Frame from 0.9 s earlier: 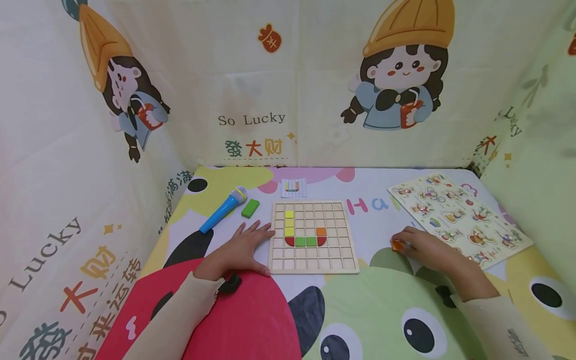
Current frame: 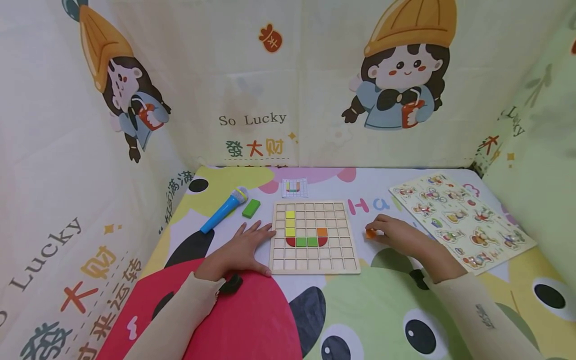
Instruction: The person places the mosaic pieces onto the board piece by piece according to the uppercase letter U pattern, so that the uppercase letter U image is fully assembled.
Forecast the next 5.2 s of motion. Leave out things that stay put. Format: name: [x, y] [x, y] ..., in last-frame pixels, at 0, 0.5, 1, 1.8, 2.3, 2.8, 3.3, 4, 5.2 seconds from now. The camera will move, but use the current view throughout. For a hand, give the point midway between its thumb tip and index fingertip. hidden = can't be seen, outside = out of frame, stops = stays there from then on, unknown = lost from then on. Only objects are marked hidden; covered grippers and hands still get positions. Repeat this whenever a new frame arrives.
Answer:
orange square mosaic tile: [371, 233] [358, 230] [344, 226] [331, 222] [324, 221] stops
right hand: [372, 238] [358, 234] [345, 229] [330, 225] [323, 225] [320, 224] [320, 224] [321, 225] [370, 237]

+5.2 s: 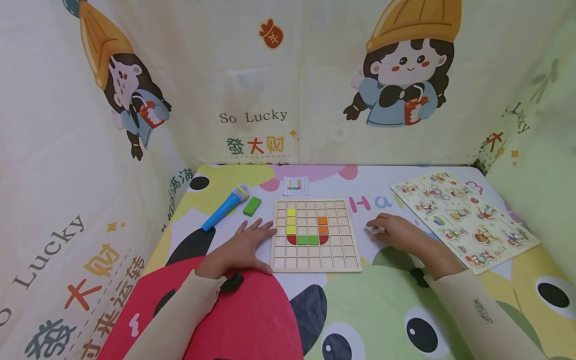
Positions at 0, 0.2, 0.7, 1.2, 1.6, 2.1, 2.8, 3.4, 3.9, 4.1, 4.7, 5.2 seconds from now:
orange square mosaic tile: [427, 255] [427, 255] [427, 255] [427, 255] [427, 255] [425, 253] [404, 238] [383, 231] [366, 225] [359, 224] [343, 221] [334, 218]
right hand: [372, 235] [382, 238] [406, 242] [420, 249] [427, 254] [426, 257] [404, 242] [383, 234] [367, 227] [360, 227] [341, 227] [332, 223]

